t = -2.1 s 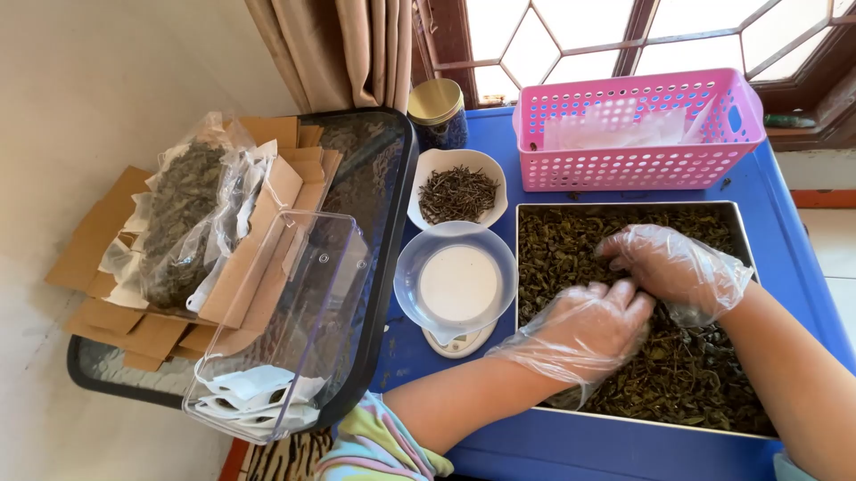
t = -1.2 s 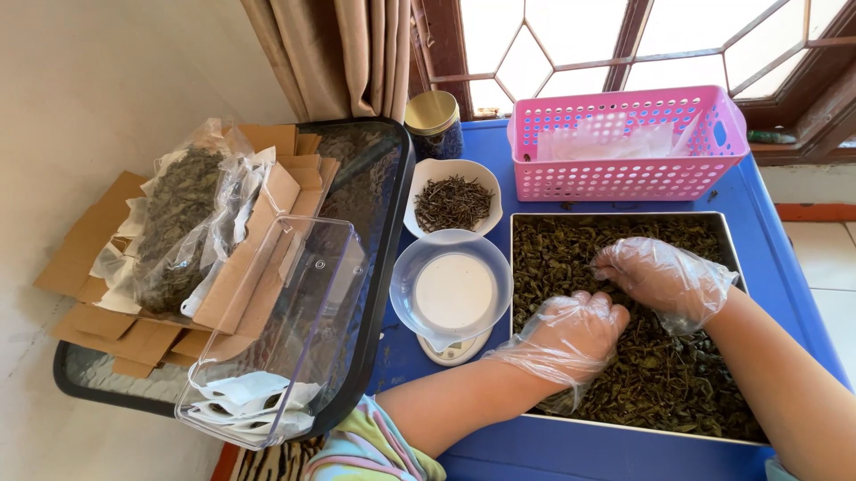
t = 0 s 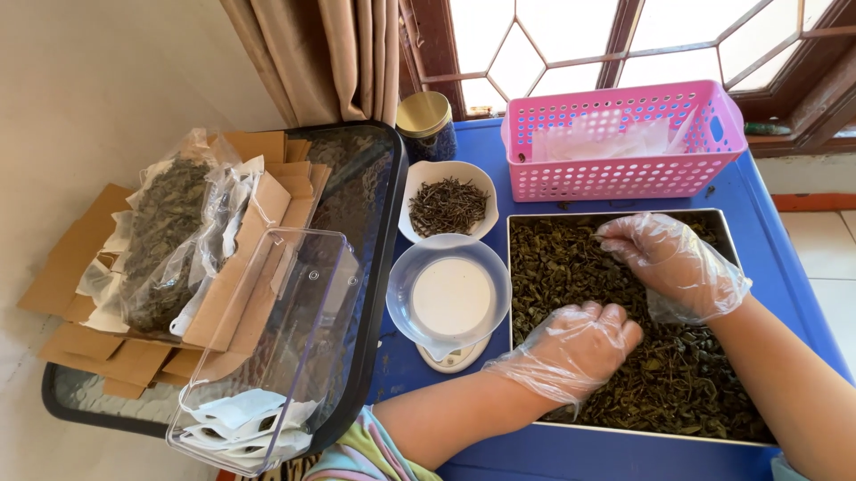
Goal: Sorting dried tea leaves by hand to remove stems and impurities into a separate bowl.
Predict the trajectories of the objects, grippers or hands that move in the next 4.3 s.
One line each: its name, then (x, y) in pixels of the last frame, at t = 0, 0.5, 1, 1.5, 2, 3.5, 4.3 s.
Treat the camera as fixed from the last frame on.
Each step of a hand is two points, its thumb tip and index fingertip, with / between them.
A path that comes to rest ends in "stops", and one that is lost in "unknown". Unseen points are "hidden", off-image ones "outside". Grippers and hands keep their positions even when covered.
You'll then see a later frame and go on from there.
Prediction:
thin dried tea stem: (595, 237) (596, 249) (593, 249) (596, 253) (488, 200) hidden hidden
left hand: (604, 338)/(616, 337) (615, 353)/(627, 342) (621, 354)/(629, 342) (611, 353)/(622, 346) (622, 353)/(620, 354) (613, 366)/(615, 349) (616, 374)/(620, 349)
right hand: (607, 245)/(600, 234) (602, 252)/(599, 247) (603, 252)/(600, 251) (605, 256)/(595, 249) (497, 205)/(494, 197) (633, 244)/(630, 240) (641, 235)/(644, 235)

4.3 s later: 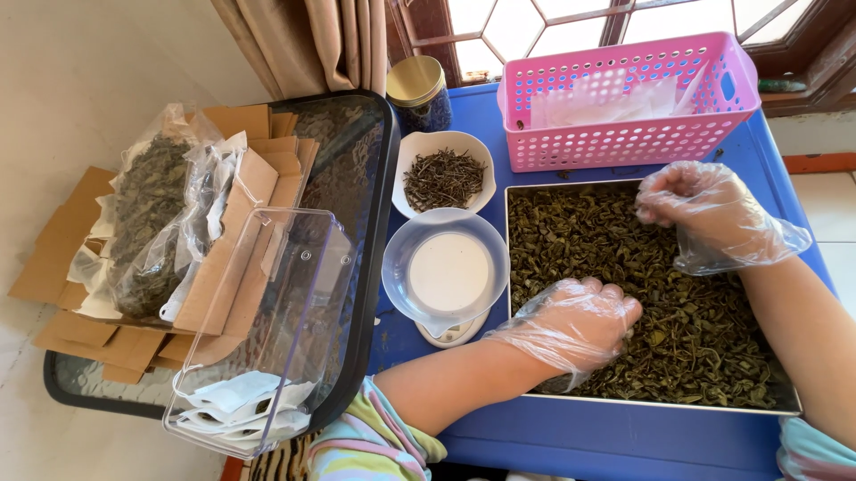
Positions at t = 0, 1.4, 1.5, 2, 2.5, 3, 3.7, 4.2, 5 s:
thin dried tea stem: hidden hidden hidden (624, 233) (632, 207) (602, 187) hidden hidden hidden
right hand: (645, 200)/(647, 200) (648, 227)/(629, 225) (632, 240)/(629, 233) (635, 235)/(627, 231) (647, 199)/(631, 197) (618, 181)/(605, 184) (511, 159)/(495, 143) (597, 213)/(595, 202) (622, 197)/(633, 186)

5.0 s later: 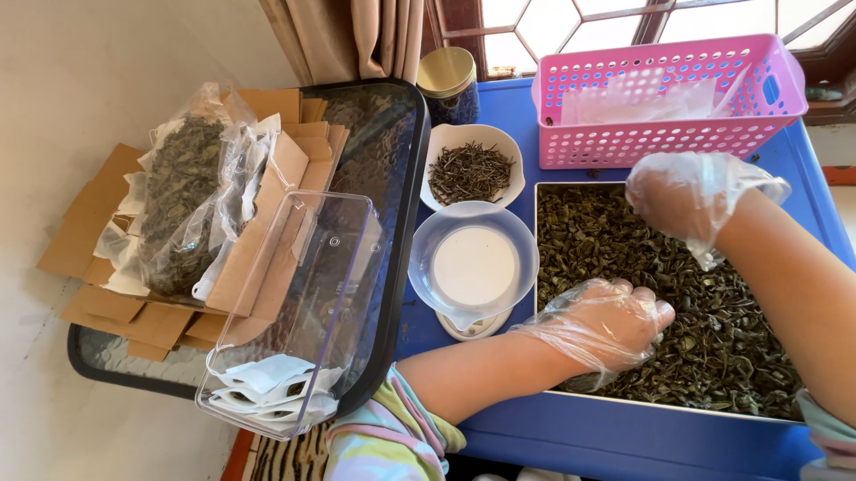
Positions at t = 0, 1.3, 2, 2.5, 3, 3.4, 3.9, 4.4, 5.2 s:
left hand: (641, 339)/(648, 326) (635, 289)/(644, 289) (675, 292)/(667, 281) (663, 293)/(646, 295) (663, 384)/(697, 386) (655, 302)/(658, 294) (614, 290)/(645, 274) (657, 327)/(659, 302) (671, 301)/(671, 289)
right hand: (652, 198)/(662, 188) (687, 320)/(671, 304) (690, 276)/(667, 266) (683, 277)/(675, 285) (753, 276)/(708, 265) (752, 298)/(701, 286) (688, 353)/(699, 315) (706, 305)/(700, 293) (707, 283)/(691, 293)

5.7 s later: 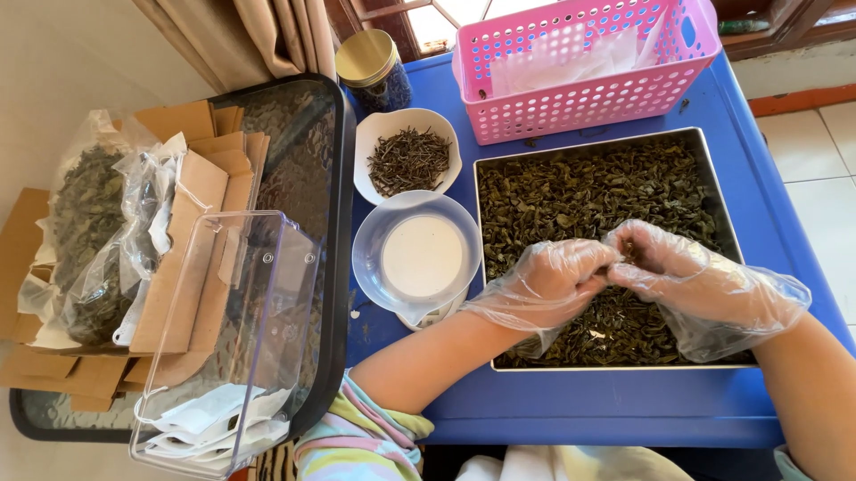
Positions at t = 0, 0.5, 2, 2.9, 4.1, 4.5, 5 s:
small bunch of dried tea stems: (606, 270) (620, 259) (636, 244) (616, 264) (618, 261) (671, 209) (656, 218)
left hand: (597, 269)/(620, 259) (612, 277)/(606, 236) (584, 277)/(602, 288) (610, 261)/(615, 255) (606, 253)/(604, 242) (624, 339)/(644, 311) (630, 335)/(628, 302)
right hand: (613, 270)/(611, 269) (627, 254)/(620, 256) (641, 244)/(636, 236) (619, 274)/(621, 266) (625, 269)/(623, 265) (684, 206)/(684, 197) (666, 219)/(665, 213)

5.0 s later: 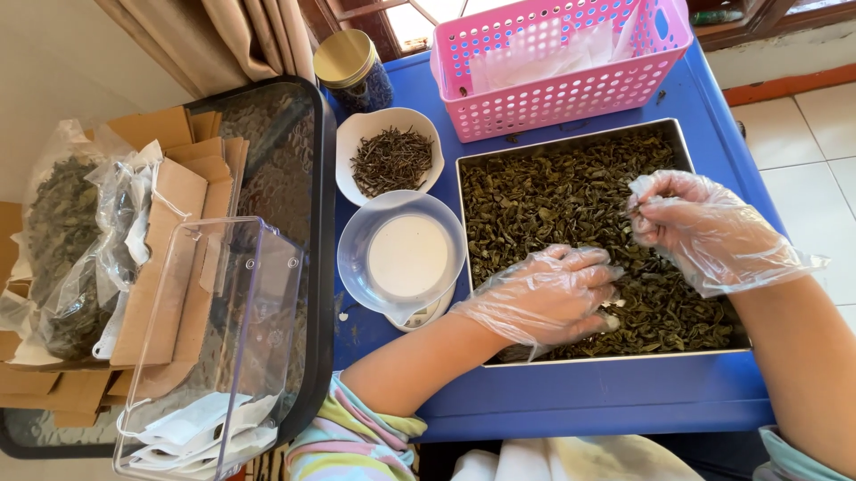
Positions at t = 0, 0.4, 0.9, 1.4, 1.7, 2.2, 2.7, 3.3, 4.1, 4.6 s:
small bunch of dried tea stems: (633, 210) (629, 219) (613, 236) (604, 265) (607, 254) (608, 235) (479, 141) hidden hidden hidden
left hand: (611, 325)/(610, 293) (591, 274)/(603, 264) (585, 262)/(593, 254) (589, 284)/(607, 285) (591, 278)/(605, 265) (596, 259)/(589, 242) (585, 327)/(600, 292) (585, 321)/(597, 294) (547, 250)/(562, 231) (545, 252)/(566, 230)
right hand: (643, 210)/(642, 204) (639, 219)/(633, 199) (628, 234)/(613, 229) (604, 260)/(592, 256) (609, 246)/(607, 254) (632, 221)/(630, 219) (517, 165)/(481, 142) (487, 173)/(402, 108) (625, 267)/(610, 247) (602, 328)/(609, 293)

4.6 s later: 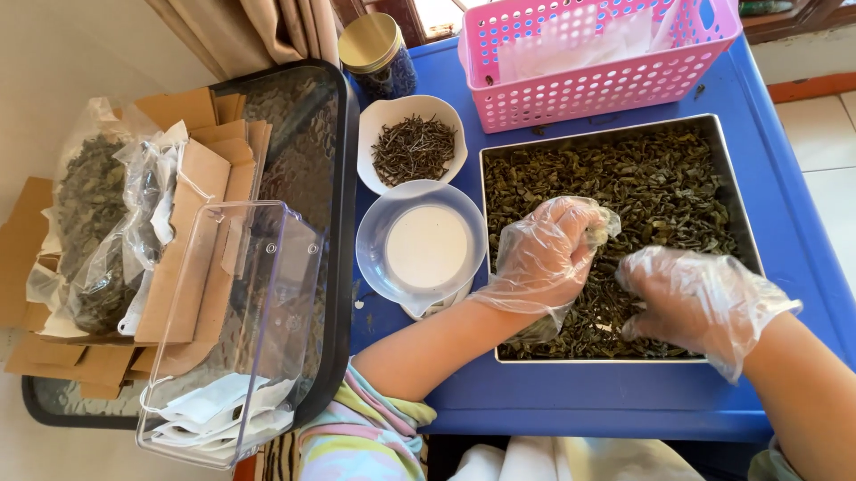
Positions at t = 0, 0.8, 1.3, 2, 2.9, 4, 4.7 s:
dried tea leaf with stem: hidden hidden (610, 273) (625, 241) (621, 238) hidden hidden
left hand: (576, 246)/(600, 224) (577, 245)/(598, 223) (589, 240)/(605, 223) (616, 252)/(632, 225) (604, 243)/(618, 223) (580, 232)/(602, 229) (590, 245)/(592, 223)
right hand: (630, 326)/(639, 291) (632, 324)/(612, 271) (620, 284)/(615, 269) (638, 244)/(630, 238) (638, 238)/(624, 225) (654, 225)/(655, 213) (654, 225)/(654, 214)

